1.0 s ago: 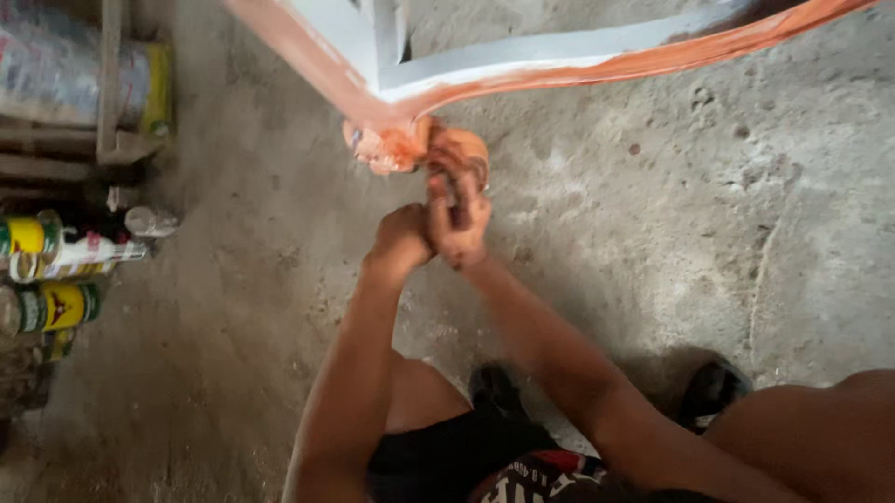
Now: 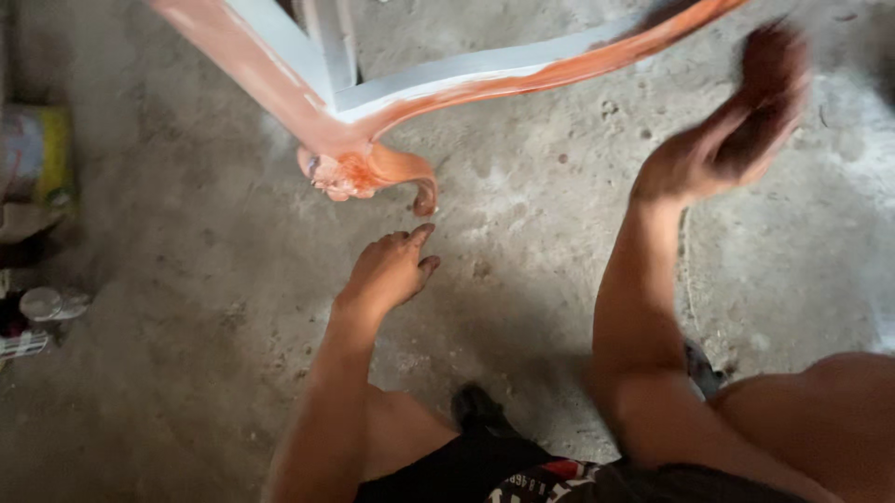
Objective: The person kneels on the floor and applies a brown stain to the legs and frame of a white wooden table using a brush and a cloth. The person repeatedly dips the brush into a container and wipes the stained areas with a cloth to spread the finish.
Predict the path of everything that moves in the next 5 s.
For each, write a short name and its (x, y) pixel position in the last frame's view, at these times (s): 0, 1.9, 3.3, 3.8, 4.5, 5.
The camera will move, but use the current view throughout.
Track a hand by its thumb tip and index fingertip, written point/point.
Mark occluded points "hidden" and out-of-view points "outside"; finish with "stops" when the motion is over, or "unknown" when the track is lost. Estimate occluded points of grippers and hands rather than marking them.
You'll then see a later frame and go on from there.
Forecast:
brown stained cloth: (769, 59) outside (775, 76) outside outside outside
right hand: (724, 100)/(755, 63) (641, 23)/outside (818, 65)/(789, 55) unknown

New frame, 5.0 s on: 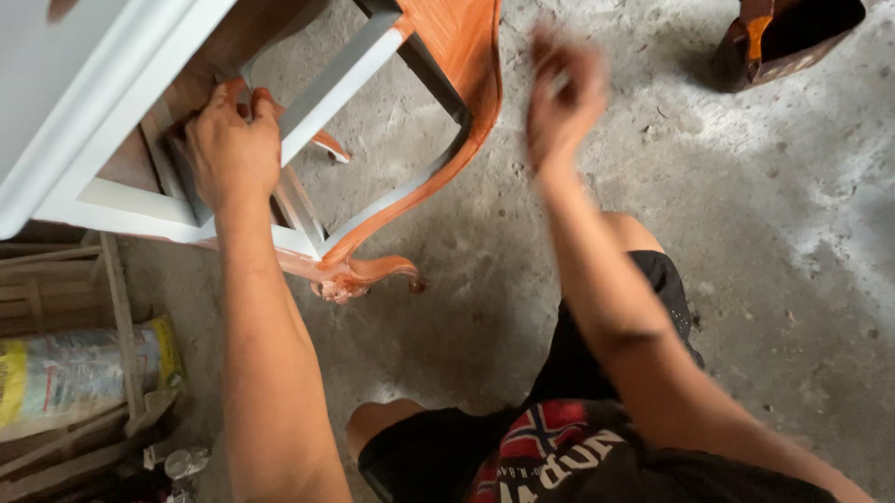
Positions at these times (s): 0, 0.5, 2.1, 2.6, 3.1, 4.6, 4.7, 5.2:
brown stained cloth: (550, 59) hidden outside outside outside (500, 236) (500, 236) (395, 385)
left hand: (266, 96)/(241, 83) (264, 94)/(241, 83) (561, 132)/(588, 85) (646, 88)/(662, 51) (453, 209)/(479, 175) (329, 416)/(344, 393) (352, 416)/(365, 393) outside/(345, 496)

